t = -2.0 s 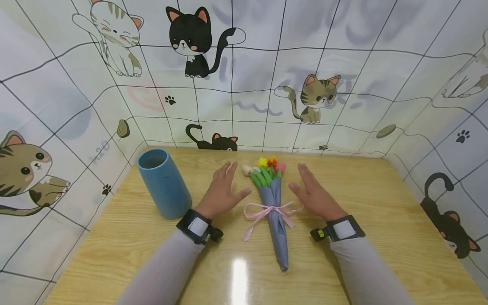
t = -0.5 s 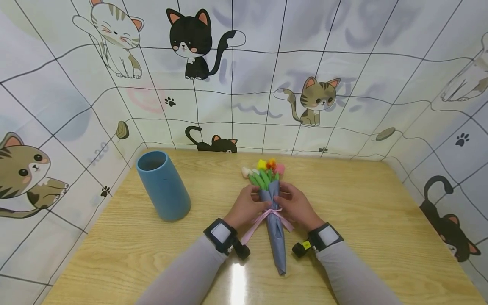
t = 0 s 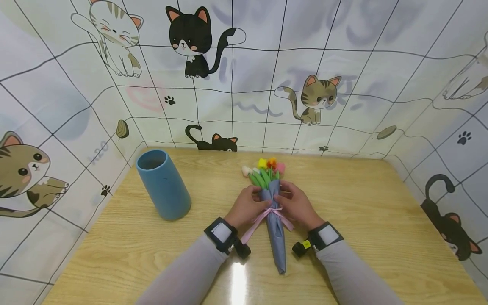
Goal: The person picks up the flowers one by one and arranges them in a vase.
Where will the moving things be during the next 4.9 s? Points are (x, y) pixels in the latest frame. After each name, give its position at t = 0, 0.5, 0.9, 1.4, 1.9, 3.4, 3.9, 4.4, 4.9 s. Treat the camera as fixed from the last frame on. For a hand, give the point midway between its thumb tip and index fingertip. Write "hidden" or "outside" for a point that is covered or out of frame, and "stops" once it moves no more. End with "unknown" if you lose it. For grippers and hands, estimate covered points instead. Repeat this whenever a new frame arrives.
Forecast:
left hand: (269, 195) (270, 194) (271, 190) (268, 186) (255, 180) (267, 213) (265, 213) stops
right hand: (279, 189) (280, 188) (281, 187) (282, 186) (293, 181) (279, 210) stops

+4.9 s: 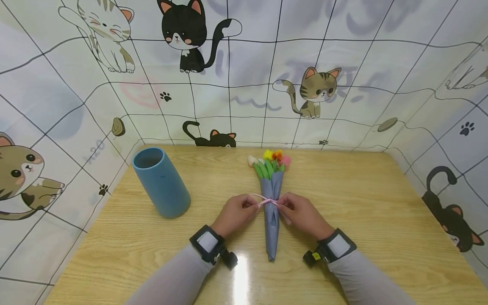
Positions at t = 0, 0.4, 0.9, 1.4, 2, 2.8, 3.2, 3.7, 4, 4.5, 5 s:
right hand: (281, 207) (282, 208) (285, 208) (288, 210) (294, 214) (305, 218) (306, 218) (292, 217) (288, 212) (283, 212) (293, 213)

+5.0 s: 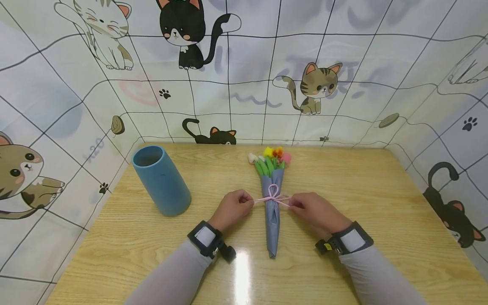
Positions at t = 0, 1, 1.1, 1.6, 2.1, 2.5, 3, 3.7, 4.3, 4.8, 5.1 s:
right hand: (293, 211) (304, 214) (304, 215) (296, 216) (287, 211) (284, 208) (279, 206) (281, 209) stops

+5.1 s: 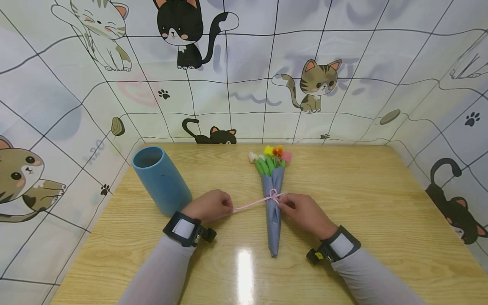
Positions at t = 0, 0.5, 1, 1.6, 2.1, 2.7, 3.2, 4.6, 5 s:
left hand: (235, 212) (236, 212) (266, 201) (266, 203) (260, 206) (251, 206) (244, 205) (223, 199) (219, 198)
right hand: (282, 209) (282, 209) (282, 209) (282, 208) (282, 208) (282, 208) (287, 211) (319, 210) (320, 212)

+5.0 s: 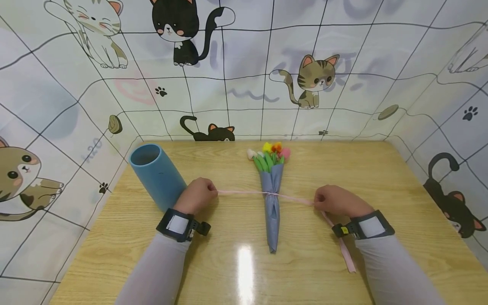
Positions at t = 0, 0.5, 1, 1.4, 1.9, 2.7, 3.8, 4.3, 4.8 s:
left hand: (217, 195) (225, 178) (263, 189) (270, 196) (270, 198) (271, 199) (269, 197) (268, 196) (263, 196)
right hand: (318, 208) (314, 188) (284, 188) (279, 194) (279, 196) (280, 197) (278, 195) (284, 196) (293, 199)

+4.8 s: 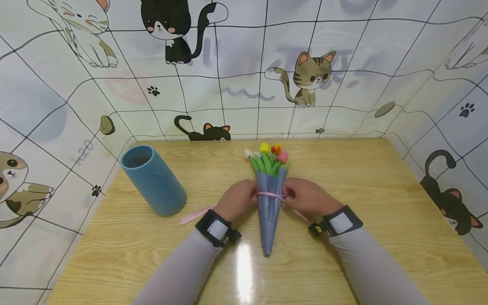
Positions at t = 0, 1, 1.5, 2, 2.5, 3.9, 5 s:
pink ribbon: (270, 195) (271, 194) (270, 193) (285, 196) (286, 203) stops
left hand: (259, 196) (271, 195) (235, 195) (207, 206) (198, 212) (259, 192) (264, 194)
right hand: (290, 199) (279, 194) (304, 193) (330, 200) (345, 207) (286, 182) (278, 191)

